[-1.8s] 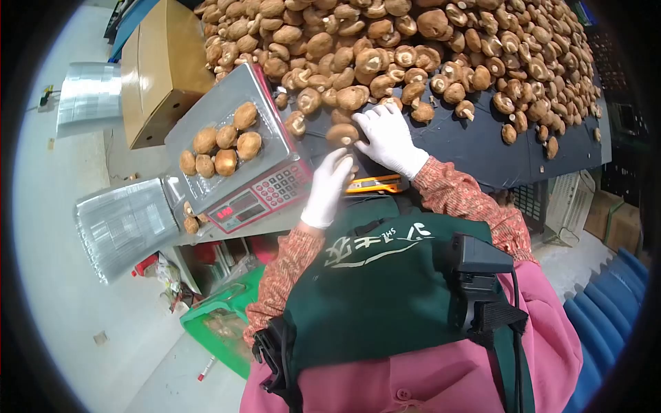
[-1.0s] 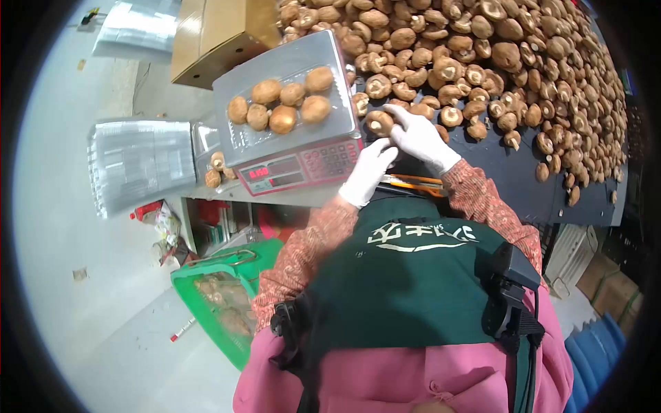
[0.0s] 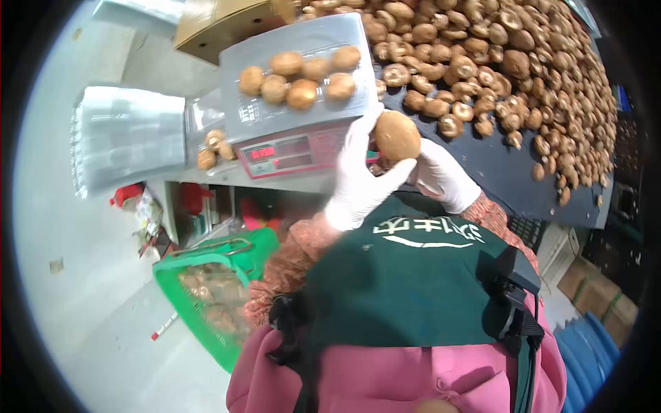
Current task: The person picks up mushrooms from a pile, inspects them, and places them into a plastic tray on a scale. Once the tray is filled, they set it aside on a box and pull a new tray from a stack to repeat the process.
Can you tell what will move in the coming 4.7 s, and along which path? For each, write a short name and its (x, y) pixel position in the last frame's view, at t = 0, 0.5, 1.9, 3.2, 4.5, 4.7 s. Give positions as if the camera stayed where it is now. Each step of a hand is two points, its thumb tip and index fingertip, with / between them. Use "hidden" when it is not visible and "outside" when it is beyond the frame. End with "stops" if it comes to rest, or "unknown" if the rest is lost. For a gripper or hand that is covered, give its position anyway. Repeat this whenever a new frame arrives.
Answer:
clear plastic tray of mushrooms: (301, 81) (301, 81) (304, 85) outside stops
clear plastic tray: hidden hidden hidden (119, 134) (312, 71) (311, 71)
large tan mushroom: (397, 136) (258, 104) (259, 106) outside stops
left hand: (404, 164)/(375, 106) (269, 111)/(240, 100) (246, 117)/(246, 110) (88, 161)/(84, 163) (342, 119)/(334, 94) (420, 142)/(418, 127)
right hand: (408, 135)/(382, 141) (374, 113)/(359, 120) (370, 84)/(373, 82) (361, 19)/(354, 21) (456, 139)/(458, 137) (469, 140)/(468, 125)

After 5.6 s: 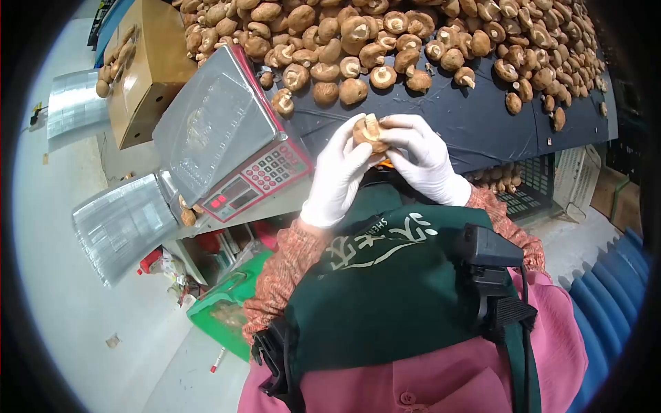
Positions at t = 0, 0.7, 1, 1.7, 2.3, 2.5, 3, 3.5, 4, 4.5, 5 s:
round brown mushroom: (370, 134) (342, 151) (348, 147) (357, 150) (354, 150) (370, 151) (364, 152) (370, 167) (389, 162) (365, 175) (354, 184)
brown mushroom: (353, 91) (360, 94) (510, 159) hidden hidden hidden hidden hidden hidden hidden hidden
dark brown mushroom: (383, 76) (383, 76) (383, 76) (412, 63) (505, 159) hidden hidden hidden hidden hidden hidden
round brown mushroom: (465, 76) (465, 76) (465, 76) (465, 76) (465, 76) (465, 76) (471, 85) (397, 141) (407, 144) (385, 157) (373, 164)
large open-capped mushroom: hidden hidden hidden hidden hidden hidden hidden hidden (495, 52) (483, 27) (436, 21)
left hand: (367, 146)/(362, 115) (332, 165)/(333, 127) (341, 155)/(344, 124) (353, 155)/(356, 126) (349, 155)/(355, 127) (366, 157)/(372, 128) (360, 154)/(365, 129) (362, 115)/(398, 118) (386, 153)/(409, 116) (373, 148)/(398, 131) (355, 148)/(380, 128)
right hand: (392, 150)/(384, 132) (359, 107)/(361, 78) (500, 163)/(510, 140) (417, 73)/(418, 50) (504, 173)/(507, 143) (497, 135)/(507, 113) (478, 102)/(469, 70) (428, 139)/(422, 85) (492, 52)/(497, 41) (516, 37)/(478, 17) (493, 30)/(429, 5)

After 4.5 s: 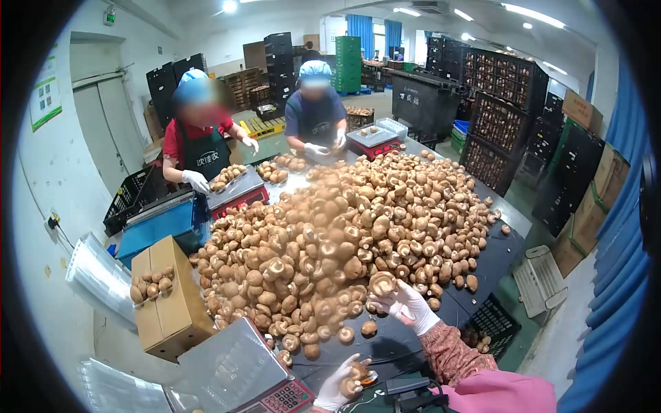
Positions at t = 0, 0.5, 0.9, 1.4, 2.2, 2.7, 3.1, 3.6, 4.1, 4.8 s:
round brown mushroom: (350, 386) (344, 392) (344, 394) (280, 386) (255, 363) stops
round brown mushroom: (357, 371) (353, 376) (351, 378) (278, 369) (251, 342) stops
large open-capped mushroom: (383, 285) (358, 301) (350, 322) (427, 332) hidden hidden hidden hidden hidden hidden
brown mushroom with white stem: hidden hidden hidden hidden (382, 303) (382, 304) (370, 329) (364, 335) (350, 346) (373, 362)
left hand: (349, 367)/(360, 356) (340, 370)/(350, 359) (341, 369)/(353, 361) (264, 363)/(272, 357) (261, 359)/(240, 344) (306, 346)/(293, 328) (369, 335)/(366, 326) (362, 342)/(364, 327) (338, 343)/(349, 340) (373, 351)/(375, 352)
right hand: (399, 279)/(380, 280) (380, 293)/(353, 295) (369, 314)/(346, 311) (431, 334)/(425, 323) (389, 312)/(393, 298) (392, 304)/(381, 297) (378, 338)/(373, 317) (375, 336)/(372, 324) (372, 345)/(366, 325) (394, 302)/(395, 285)

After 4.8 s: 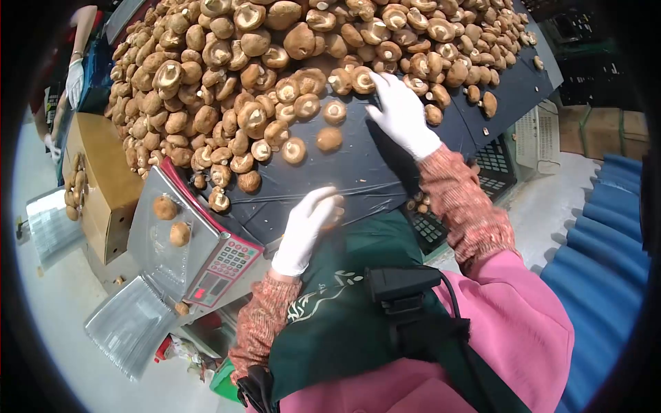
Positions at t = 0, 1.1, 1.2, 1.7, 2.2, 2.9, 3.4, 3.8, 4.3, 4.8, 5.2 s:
brown mushroom with white stem: (330, 213) (336, 206) (341, 201) hidden hidden hidden hidden hidden hidden hidden hidden
wide flat brown mushroom: hidden (433, 110) (416, 118) (334, 178) (362, 201) hidden hidden hidden hidden hidden hidden
light brown mushroom: hidden hidden hidden hidden hidden (419, 89) (400, 106) (336, 167) (314, 175) (299, 192) (313, 197)
brown mushroom with white stem: hidden hidden hidden hidden hidden (428, 75) (397, 116) (358, 153) (348, 167) (432, 174) hidden
left hand: (329, 199)/(334, 191) (333, 194)/(340, 187) (341, 191)/(346, 183) (332, 203)/(319, 154) (358, 210)/(354, 176) (357, 204)/(358, 185) (349, 182)/(343, 155) (340, 192)/(322, 149) (288, 190)/(315, 169) (280, 210)/(296, 176) (315, 216)/(315, 178)
right hand: (371, 103)/(374, 75) (441, 112)/(430, 100) (420, 125)/(413, 107) (349, 186)/(345, 151) (373, 226)/(355, 191) (427, 105)/(446, 75) (404, 131)/(404, 92) (365, 175)/(370, 128) (356, 185)/(348, 140) (425, 184)/(430, 159) (416, 104)/(413, 81)

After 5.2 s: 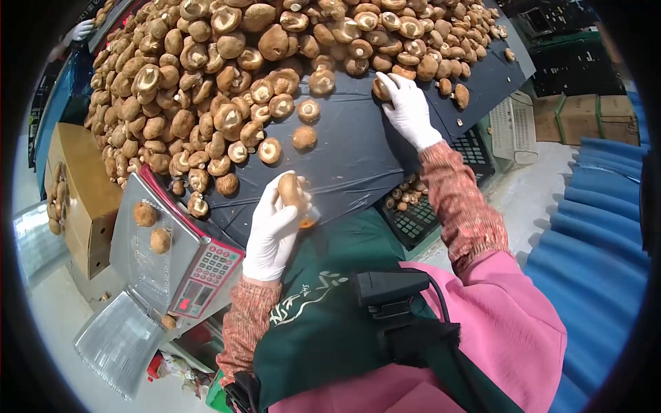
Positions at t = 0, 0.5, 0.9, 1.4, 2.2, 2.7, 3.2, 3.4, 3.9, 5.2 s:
light brown mushroom: (291, 192) (295, 185) (300, 186) (287, 192) (158, 259) (145, 256) (139, 255) (147, 256) stops
large speckled brown mushroom: (383, 89) (376, 104) (397, 121) (348, 137) (166, 233) (141, 241) (147, 235) stops
left hand: (294, 208)/(292, 172) (299, 201)/(296, 167) (292, 200)/(302, 167) (272, 208)/(286, 175) (167, 271)/(136, 269) (150, 264)/(132, 271) (146, 270)/(129, 272) (175, 266)/(161, 263) (185, 257)/(168, 252) (285, 188)/(269, 164)
right hand: (388, 98)/(384, 76) (391, 113)/(385, 84) (427, 116)/(388, 109) (384, 122)/(334, 132) (182, 247)/(156, 218) (145, 250)/(129, 244) (217, 150)/(207, 152) (233, 140)/(215, 147) (304, 118)/(285, 124) (338, 107)/(337, 82)

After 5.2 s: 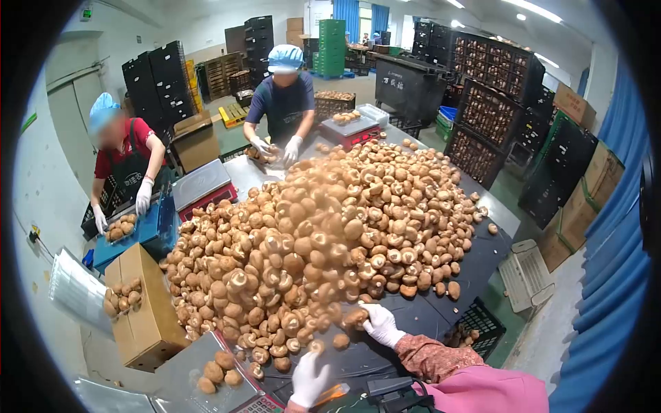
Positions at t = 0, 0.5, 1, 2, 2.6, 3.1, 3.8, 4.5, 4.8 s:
large dark brown mushroom: (355, 318) (418, 323) hidden hidden hidden hidden hidden hidden hidden
tan mushroom: hidden hidden hidden hidden (414, 278) (385, 319) (378, 317) (384, 344) (395, 355)
round tan mushroom: hidden hidden hidden hidden hidden hidden (395, 282) (391, 328) (391, 344)
left hand: (328, 367)/(319, 352) (356, 367)/(351, 352) (350, 369)/(341, 354) (389, 343)/(381, 332) (391, 336)/(387, 324) (380, 322)/(376, 312) (374, 322)/(369, 310) (376, 336)/(385, 332) (386, 337)/(399, 340)
right hand: (363, 320)/(362, 304) (427, 320)/(427, 312) (445, 311)/(450, 297) (406, 323)/(402, 312) (413, 285)/(417, 273) (403, 315)/(405, 304) (400, 286)/(394, 269) (397, 336)/(390, 317) (408, 301)/(409, 289)

